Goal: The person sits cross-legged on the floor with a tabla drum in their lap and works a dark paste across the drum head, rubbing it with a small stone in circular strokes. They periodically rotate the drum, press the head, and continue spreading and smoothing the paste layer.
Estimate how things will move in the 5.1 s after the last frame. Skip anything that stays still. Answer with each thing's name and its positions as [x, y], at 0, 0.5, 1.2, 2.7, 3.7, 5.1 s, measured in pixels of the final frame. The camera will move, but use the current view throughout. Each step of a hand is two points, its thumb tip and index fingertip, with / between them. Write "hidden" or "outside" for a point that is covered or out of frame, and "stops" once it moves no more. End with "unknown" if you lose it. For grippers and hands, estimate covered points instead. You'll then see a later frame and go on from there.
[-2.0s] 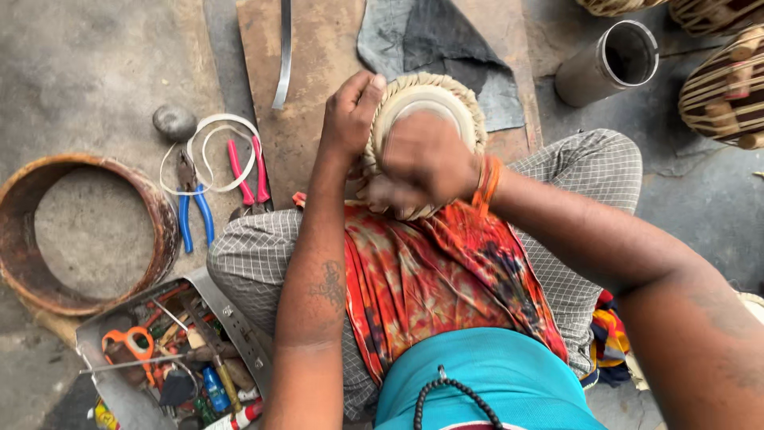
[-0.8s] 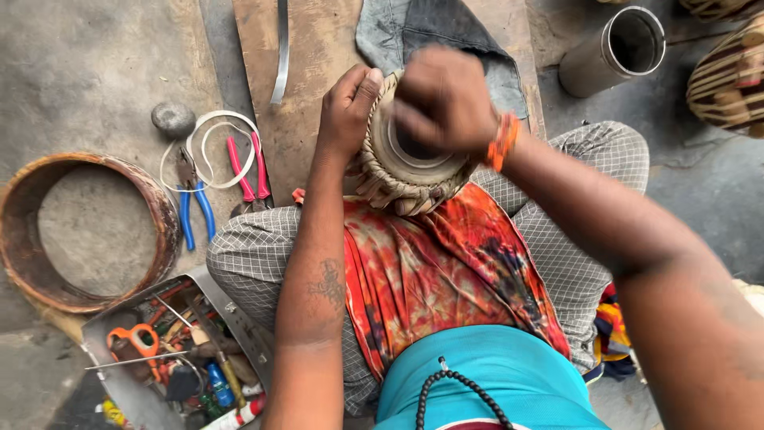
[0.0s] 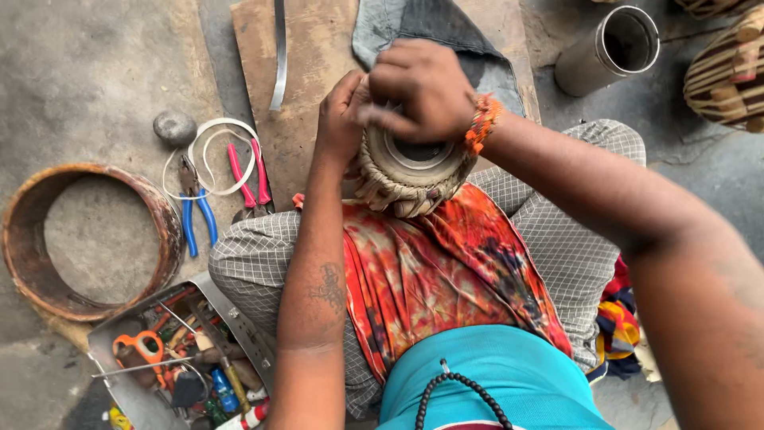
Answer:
left hand: [370, 79]/[372, 84] [371, 78]/[372, 83] [374, 83]/[377, 82] [374, 84]/[368, 79] [371, 75]/[369, 88] [375, 87]/[373, 61]
right hand: [362, 135]/[390, 112] [364, 178]/[379, 148] [355, 165]/[362, 138] [342, 149]/[363, 127] [367, 127]/[394, 116] [364, 158]/[380, 147]

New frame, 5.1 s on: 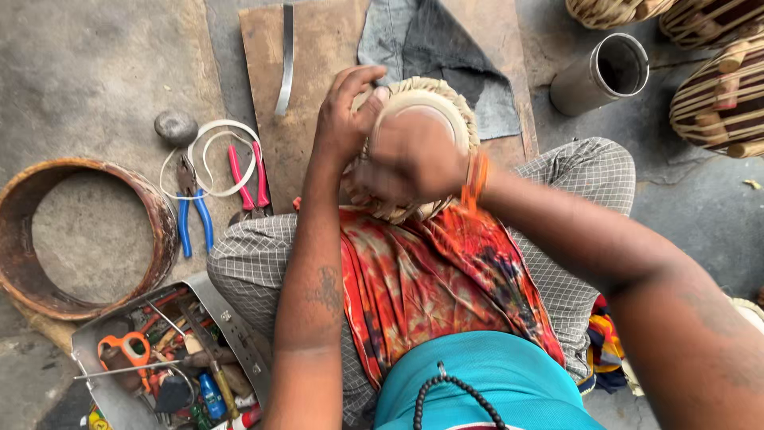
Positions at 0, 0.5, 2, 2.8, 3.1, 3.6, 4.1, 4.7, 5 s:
left hand: [379, 97]/[378, 72] [370, 95]/[391, 80] [374, 90]/[377, 89] [376, 88]/[389, 85] [375, 88]/[386, 82] [376, 85]/[386, 84] [376, 87]/[385, 82] [372, 91]/[380, 88] [370, 90]/[372, 75]
right hand: [367, 165]/[383, 155] [359, 132]/[380, 120] [342, 136]/[360, 121] [375, 167]/[388, 150] [387, 130]/[403, 121] [384, 179]/[405, 163] [378, 159]/[404, 143] [365, 175]/[383, 156] [361, 140]/[384, 122]

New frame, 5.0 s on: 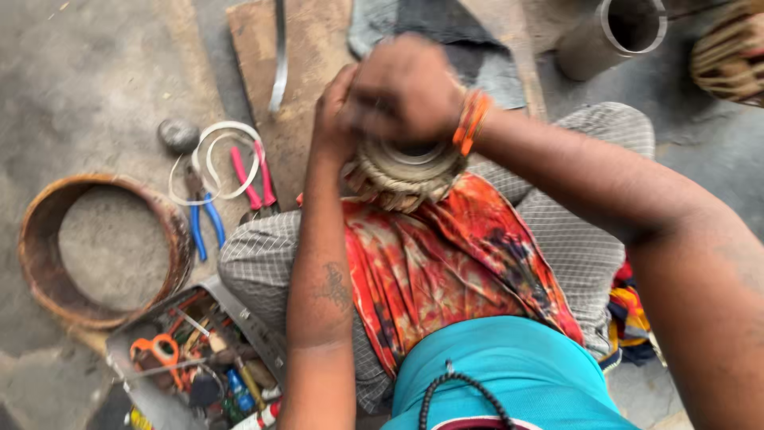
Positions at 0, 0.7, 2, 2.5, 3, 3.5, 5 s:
small tabla drum with braided rim: [408, 136] [409, 141] [411, 135] [411, 130] [411, 133] [413, 129] [427, 142]
left hand: [364, 77]/[366, 61] [360, 72]/[363, 58] [362, 73]/[368, 74] [362, 77]/[375, 77] [363, 75]/[371, 75] [362, 82]/[368, 80] [391, 76]/[405, 83]
right hand: [357, 130]/[379, 109] [358, 125]/[373, 102] [380, 115]/[385, 100] [382, 143]/[383, 124] [377, 135]/[379, 115] [373, 105]/[390, 91] [391, 228]/[393, 215]

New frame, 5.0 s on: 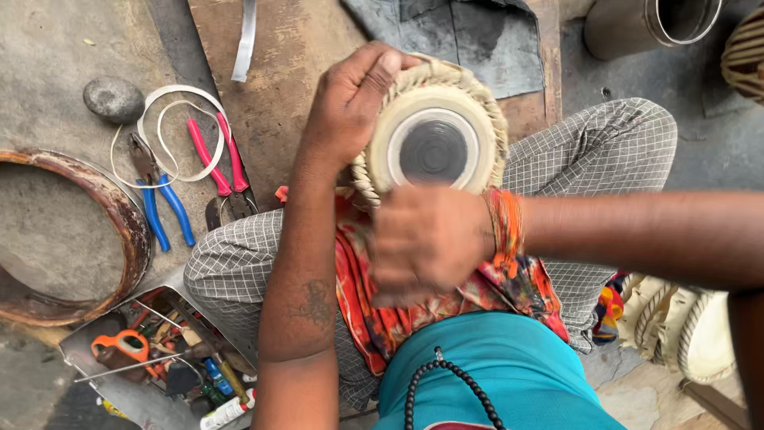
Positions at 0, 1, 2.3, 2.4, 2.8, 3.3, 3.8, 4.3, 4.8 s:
left hand: [394, 57]/[410, 63] [385, 52]/[403, 54] [406, 63]/[417, 54] [404, 61]/[417, 50] [404, 68]/[418, 58] [398, 68]/[408, 42] [382, 63]/[389, 51] [391, 75]/[402, 58] [392, 59]/[364, 64]
right hand: [386, 241]/[389, 229] [383, 208]/[385, 199] [420, 239]/[424, 235] [418, 242]/[420, 237] [410, 237]/[423, 224] [393, 135]/[407, 121] [394, 177]/[399, 162] [396, 221]/[395, 209] [408, 134]/[407, 118]

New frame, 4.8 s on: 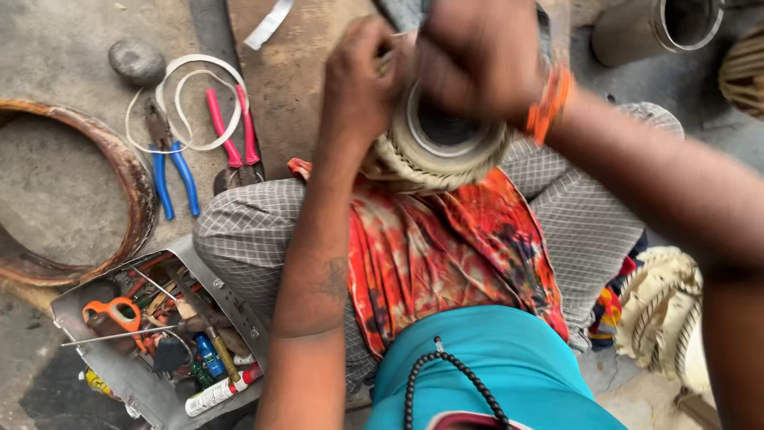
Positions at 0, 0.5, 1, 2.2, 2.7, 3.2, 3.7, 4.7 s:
small tabla drum with braided rim: [439, 115] [445, 116] [446, 112] [443, 114] [452, 110] [449, 116] [430, 98] [451, 111]
left hand: [413, 41]/[385, 45] [420, 50]/[430, 31] [408, 25]/[398, 25] [433, 46]/[444, 20] [417, 45]/[428, 31] [418, 35]/[424, 29] [388, 25]/[394, 24] [415, 49]/[422, 32]
right hand: [423, 113]/[424, 96] [416, 213]/[407, 203] [421, 105]/[412, 79] [417, 120]/[439, 100] [423, 101]/[420, 77] [414, 95]/[425, 73] [395, 180]/[418, 162] [420, 167]/[429, 150]

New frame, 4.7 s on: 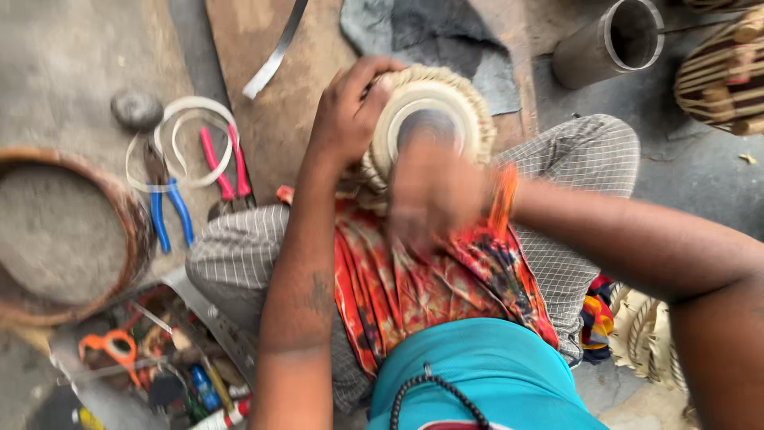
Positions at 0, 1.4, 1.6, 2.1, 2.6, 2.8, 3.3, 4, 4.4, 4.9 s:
small tabla drum with braided rim: [426, 136] [409, 135] [414, 137] [413, 140] [412, 140] [412, 138] [408, 132] [404, 127] [409, 130] [414, 135]
smooth black polishing stone: hidden hidden [516, 95] [492, 80] [469, 80] [522, 97] [396, 264] [391, 246] [353, 216] [303, 163]
left hand: [387, 84]/[393, 69] [373, 83]/[366, 55] [393, 186]/[360, 134] [430, 228]/[425, 183] [413, 230]/[394, 172] [437, 262]/[416, 219] [417, 256]/[404, 233] [413, 240]/[388, 201] [377, 204]/[339, 167] [336, 149]/[320, 136]
right hand: [400, 189]/[407, 173] [466, 18]/[478, 30] [544, 28]/[531, 53] [500, 47]/[491, 55] [458, 87]/[469, 71] [515, 87]/[518, 90] [432, 215]/[434, 161] [444, 126]/[434, 64] [439, 188]/[422, 140] [444, 201]/[432, 154]

